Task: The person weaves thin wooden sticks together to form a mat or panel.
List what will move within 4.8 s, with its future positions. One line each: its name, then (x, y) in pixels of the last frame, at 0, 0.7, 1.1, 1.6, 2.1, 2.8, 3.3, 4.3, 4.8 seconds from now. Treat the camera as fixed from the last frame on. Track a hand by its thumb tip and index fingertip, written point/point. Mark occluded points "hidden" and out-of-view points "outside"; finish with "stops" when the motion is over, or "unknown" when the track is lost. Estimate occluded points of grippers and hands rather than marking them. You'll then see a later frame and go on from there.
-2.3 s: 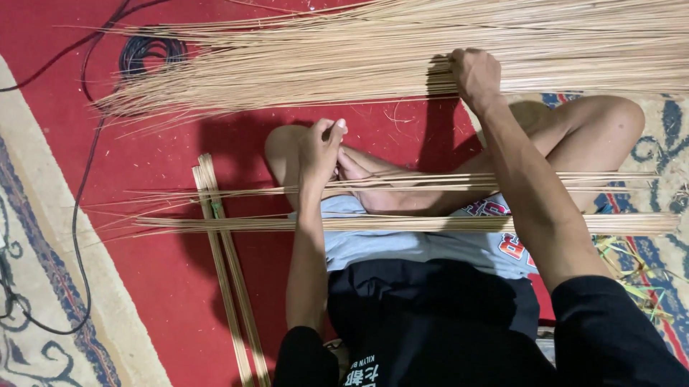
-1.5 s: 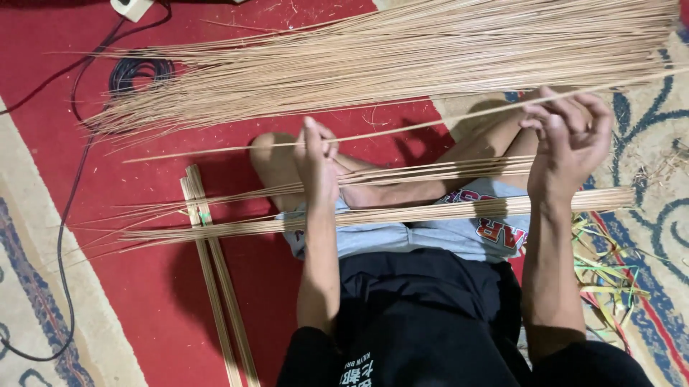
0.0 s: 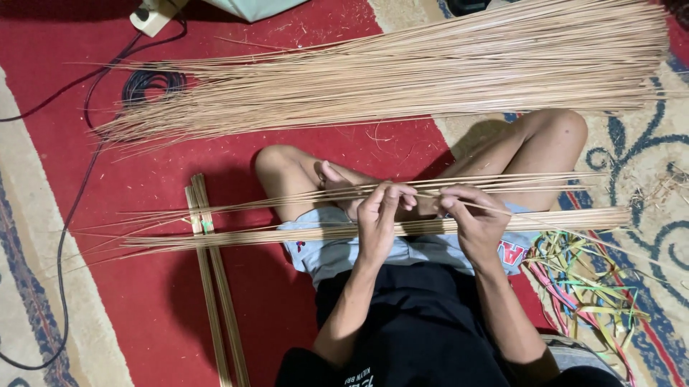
single thin wooden stick: (409, 193) (401, 201) (402, 204) (405, 210) (403, 206) (403, 201) (404, 202) (395, 202) (394, 205)
left hand: (396, 186)/(416, 193) (383, 201)/(405, 195) (386, 200)/(400, 197) (406, 205)/(417, 201) (397, 204)/(412, 202) (384, 196)/(399, 197) (378, 199)/(396, 197) (365, 198)/(385, 200) (371, 202)/(389, 202)
right hand: (441, 198)/(445, 191) (454, 193)/(446, 197) (450, 198)/(444, 201) (443, 192)/(435, 205) (420, 205)/(421, 205) (425, 198)/(415, 193) (447, 193)/(429, 183) (437, 194)/(429, 182) (426, 198)/(421, 183)

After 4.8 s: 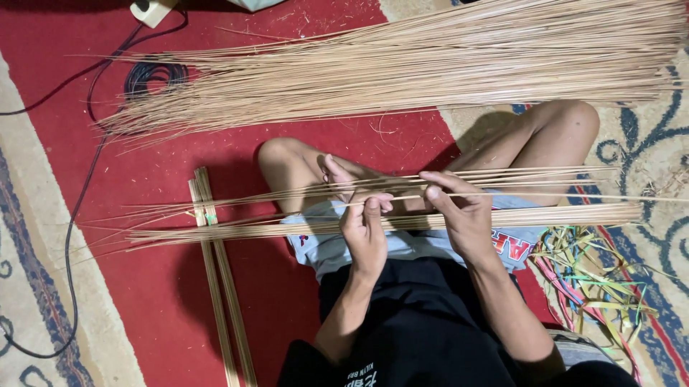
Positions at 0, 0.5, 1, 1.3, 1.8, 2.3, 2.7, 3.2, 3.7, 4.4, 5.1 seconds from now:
left hand: (372, 196)/(391, 196) (358, 190)/(378, 190) (365, 189)/(384, 191) (352, 188)/(371, 188) (367, 188)/(379, 185) (395, 199)/(405, 200) (387, 194)/(398, 196) (414, 197)/(407, 191) (398, 191)/(405, 197) (411, 192)/(407, 188) (406, 192)/(402, 189)
right hand: (429, 192)/(424, 176) (437, 183)/(432, 170) (436, 184)/(433, 170) (450, 177)/(448, 161) (446, 182)/(445, 166) (418, 194)/(418, 182) (427, 203)/(430, 182) (434, 193)/(426, 191) (419, 201)/(413, 202) (423, 193)/(418, 193) (422, 193)/(418, 194)

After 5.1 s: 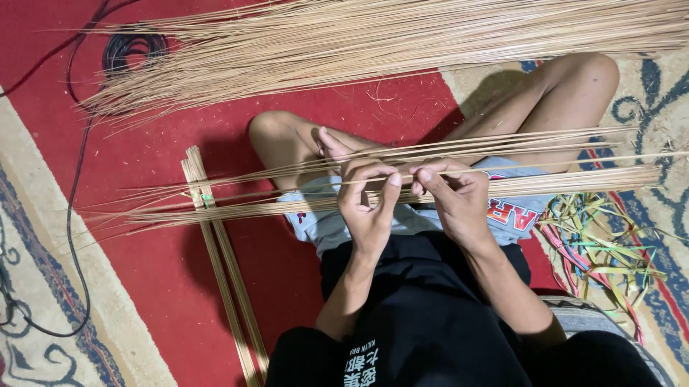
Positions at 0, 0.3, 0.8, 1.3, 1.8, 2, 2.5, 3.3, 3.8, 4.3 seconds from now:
left hand: (399, 173)/(395, 169) (398, 172)/(399, 173) (411, 174)/(404, 166) (397, 180)/(399, 178) (351, 177)/(357, 178) (364, 171)/(378, 178) (352, 173)/(373, 174) (366, 178)/(374, 171) (361, 170)/(377, 171) (412, 168)/(411, 165)
right hand: (418, 171)/(414, 173) (417, 169)/(414, 171) (419, 166)/(416, 166) (414, 169)/(408, 174) (428, 165)/(417, 177) (422, 167)/(412, 166) (461, 155)/(451, 155) (454, 161)/(450, 157) (521, 135)/(505, 145) (499, 147)/(484, 164)

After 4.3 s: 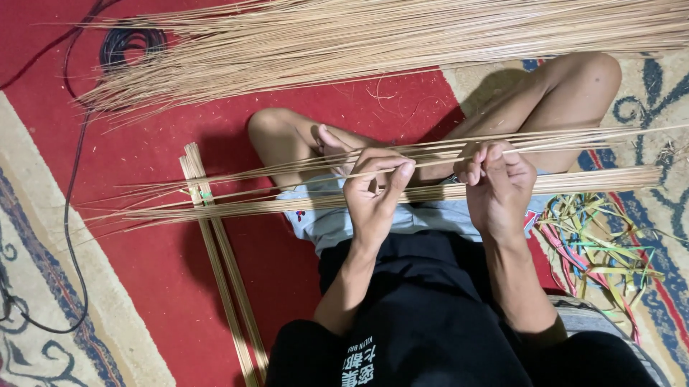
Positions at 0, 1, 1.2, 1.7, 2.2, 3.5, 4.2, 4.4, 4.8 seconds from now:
left hand: (412, 167)/(411, 164) (369, 168)/(383, 167) (379, 169)/(390, 169) (367, 167)/(380, 165) (384, 170)/(394, 169) (425, 173)/(421, 159) (385, 165)/(382, 143) (396, 166)/(402, 171) (403, 169)/(407, 174)
right hand: (500, 146)/(484, 164) (452, 164)/(445, 143) (437, 161)/(429, 159) (499, 129)/(485, 132) (439, 157)/(436, 158) (464, 154)/(462, 165) (464, 147)/(458, 154) (456, 152)/(451, 156) (435, 166)/(431, 166)

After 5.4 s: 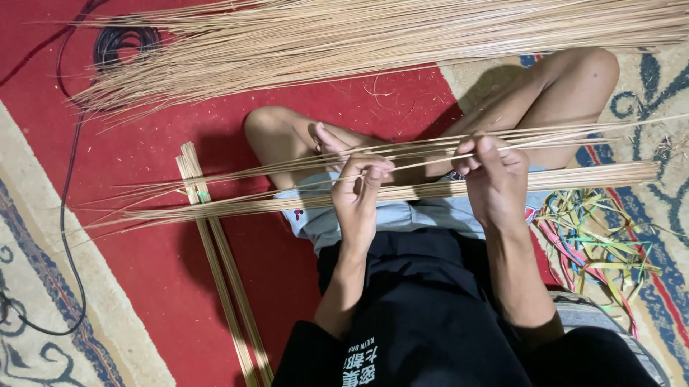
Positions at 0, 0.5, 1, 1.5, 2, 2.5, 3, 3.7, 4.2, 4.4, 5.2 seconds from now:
single thin wooden stick: (381, 172) (377, 170) (335, 176) (304, 178) (295, 184) (293, 200) (295, 198) (295, 182) (296, 182) (296, 185) (297, 190)
left hand: (379, 164)/(392, 169) (364, 163)/(398, 165) (364, 159)/(391, 160) (378, 159)/(400, 161) (363, 163)/(384, 161) (383, 169)/(398, 170) (380, 170)/(397, 168) (361, 169)/(379, 166) (370, 168)/(386, 166) stops
right hand: (486, 137)/(464, 149) (447, 151)/(451, 128) (455, 147)/(457, 124) (452, 154)/(454, 139) (447, 167)/(451, 154) (456, 152)/(453, 155) (500, 140)/(457, 142) (453, 164)/(450, 155) (442, 164)/(443, 159) (452, 157)/(447, 162) (466, 142)/(454, 154)

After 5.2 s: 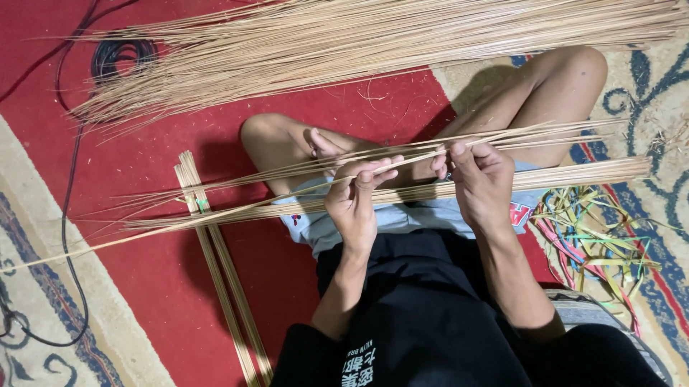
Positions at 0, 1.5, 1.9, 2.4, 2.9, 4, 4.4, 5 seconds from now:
single thin wooden stick: (291, 195) (303, 193) (291, 189) (277, 189) (271, 189) (270, 181) (266, 184) (246, 184)
left hand: (363, 169)/(380, 164) (381, 163)/(389, 160) (363, 161)/(374, 160) (351, 161)/(364, 159) (360, 160)/(374, 161) (356, 159)/(370, 157) (340, 158)/(350, 155) (325, 157)/(339, 152)
right hand: (457, 142)/(446, 154) (427, 160)/(420, 170) (438, 153)/(435, 138) (490, 131)/(480, 132) (440, 147)/(431, 154) (447, 145)/(437, 159) (522, 124)/(507, 130) (454, 148)/(484, 83)

